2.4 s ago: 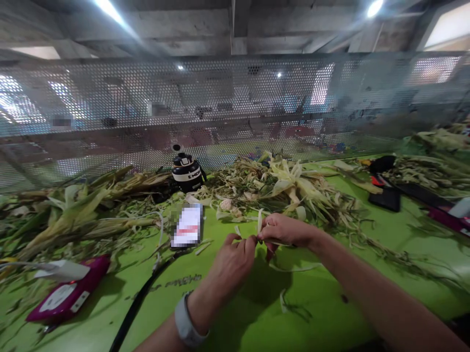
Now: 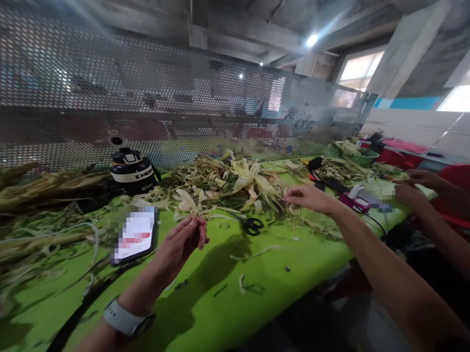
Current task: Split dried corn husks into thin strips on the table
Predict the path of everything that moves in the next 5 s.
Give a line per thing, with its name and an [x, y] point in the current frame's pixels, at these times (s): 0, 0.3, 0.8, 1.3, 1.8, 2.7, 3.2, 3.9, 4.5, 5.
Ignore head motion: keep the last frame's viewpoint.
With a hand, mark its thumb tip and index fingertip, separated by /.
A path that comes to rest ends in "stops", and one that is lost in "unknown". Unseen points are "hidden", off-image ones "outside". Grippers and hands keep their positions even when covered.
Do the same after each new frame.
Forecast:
pale corn husk piece: [192, 204] [192, 206] [189, 205] [163, 197] [170, 199] [190, 205] [185, 203] [194, 206] [194, 207] [197, 211]
left hand: [201, 222]/[205, 224] [204, 224]/[208, 228] [201, 221]/[205, 225] [172, 208]/[175, 209] [184, 209]/[188, 212] [195, 219]/[197, 222] [188, 217]/[190, 221] [199, 222]/[200, 227] [198, 221]/[200, 226] [202, 222]/[203, 230]
right hand: [285, 201]/[287, 204] [291, 216]/[286, 215] [283, 194]/[283, 194] [236, 201]/[239, 202] [225, 202]/[230, 205] [208, 220]/[208, 220] [237, 185]/[238, 188] [224, 214]/[214, 210] [212, 228]/[203, 225] [222, 198]/[228, 206]

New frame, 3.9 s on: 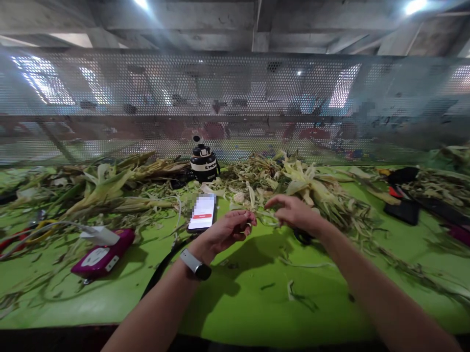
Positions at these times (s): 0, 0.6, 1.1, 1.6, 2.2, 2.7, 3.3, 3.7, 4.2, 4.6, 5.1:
pale corn husk piece: [251, 200] [250, 201] [251, 205] [257, 211] [262, 211] [273, 225] [245, 194] [256, 205] [276, 216] [240, 188] [251, 198]
left hand: [254, 216]/[254, 221] [253, 215]/[254, 219] [255, 217]/[254, 224] [261, 220]/[260, 231] [263, 224]/[263, 236] [262, 239]/[265, 250] [243, 208]/[243, 217] [241, 224]/[248, 226] [272, 241]/[277, 249] [246, 202]/[246, 208] [253, 209]/[254, 217]
right hand: [276, 215]/[265, 208] [264, 224]/[255, 220] [277, 198]/[282, 207] [263, 226]/[268, 233] [262, 225]/[268, 230] [289, 208]/[289, 210] [260, 226]/[266, 230] [261, 236]/[261, 242] [265, 217]/[266, 222] [266, 212]/[265, 216] [272, 203]/[274, 213]

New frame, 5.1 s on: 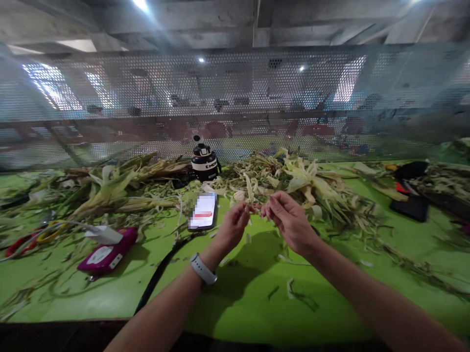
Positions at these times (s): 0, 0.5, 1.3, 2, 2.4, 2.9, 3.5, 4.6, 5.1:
pale corn husk piece: [250, 196] [250, 196] [244, 193] [252, 198] [250, 196] [242, 191] [241, 190] [251, 196] [254, 196]
left hand: [253, 207]/[254, 215] [251, 209]/[252, 218] [249, 209]/[253, 208] [255, 213]/[256, 223] [251, 210]/[253, 220] [241, 205]/[246, 212] [242, 204]/[247, 209] [249, 208]/[251, 220] [249, 210]/[252, 220]
right hand: [270, 200]/[272, 211] [260, 206]/[264, 214] [253, 219]/[255, 220] [257, 218]/[264, 226] [258, 216]/[265, 223] [270, 211]/[272, 213] [324, 171]/[329, 163] [259, 208]/[259, 212] [251, 217]/[259, 225]

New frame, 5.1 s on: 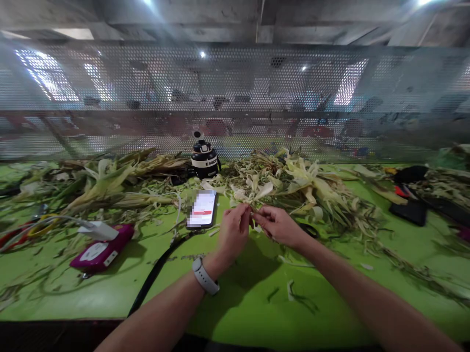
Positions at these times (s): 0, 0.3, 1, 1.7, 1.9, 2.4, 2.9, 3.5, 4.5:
pale corn husk piece: [256, 196] [259, 199] [254, 205] [253, 212] [252, 211] [255, 218] [257, 219] [263, 221] [261, 219]
left hand: [250, 210]/[253, 220] [254, 215]/[255, 224] [260, 220]/[261, 219] [258, 228]/[262, 226] [255, 228]/[258, 226] [263, 232]/[262, 240] [261, 228]/[258, 231] [266, 241]/[269, 247] [269, 231]/[267, 235]
right hand: [252, 217]/[259, 224] [257, 219]/[266, 230] [259, 210]/[265, 222] [257, 214]/[266, 223] [256, 217]/[264, 224] [255, 220]/[263, 227] [263, 216]/[268, 223] [264, 221]/[268, 227] [257, 212]/[261, 215]

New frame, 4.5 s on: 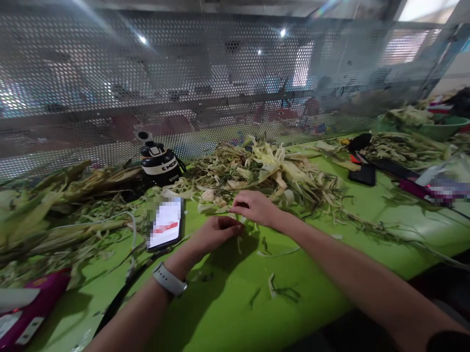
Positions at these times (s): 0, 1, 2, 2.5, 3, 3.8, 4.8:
pale corn husk piece: [235, 217] [237, 225] [238, 227] [241, 221] stops
right hand: [229, 211]/[234, 213] [249, 228]/[248, 234] [249, 230]/[248, 234] [251, 235]/[250, 238] [252, 238]/[251, 241] [252, 236]/[251, 240] [248, 230]/[249, 236]

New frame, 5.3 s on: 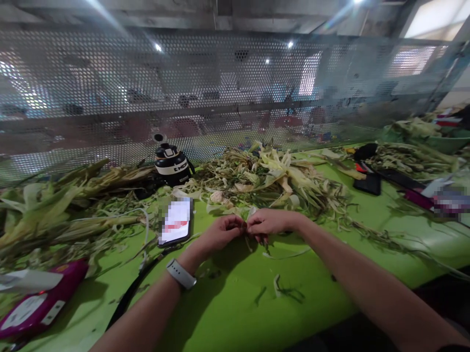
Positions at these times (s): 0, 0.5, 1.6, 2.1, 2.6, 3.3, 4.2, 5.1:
left hand: [247, 232]/[246, 230] [248, 231]/[249, 229] [249, 232]/[248, 227] [247, 234]/[245, 225] [244, 231]/[239, 220] [244, 234]/[243, 230] [237, 230]/[241, 230] [240, 228]/[243, 226]
right hand: [253, 234]/[255, 239] [246, 229]/[251, 235] [252, 227]/[256, 233] [249, 221]/[246, 221] [250, 229]/[243, 228] [250, 231]/[243, 234] [246, 234]/[243, 233] [247, 229]/[244, 227]

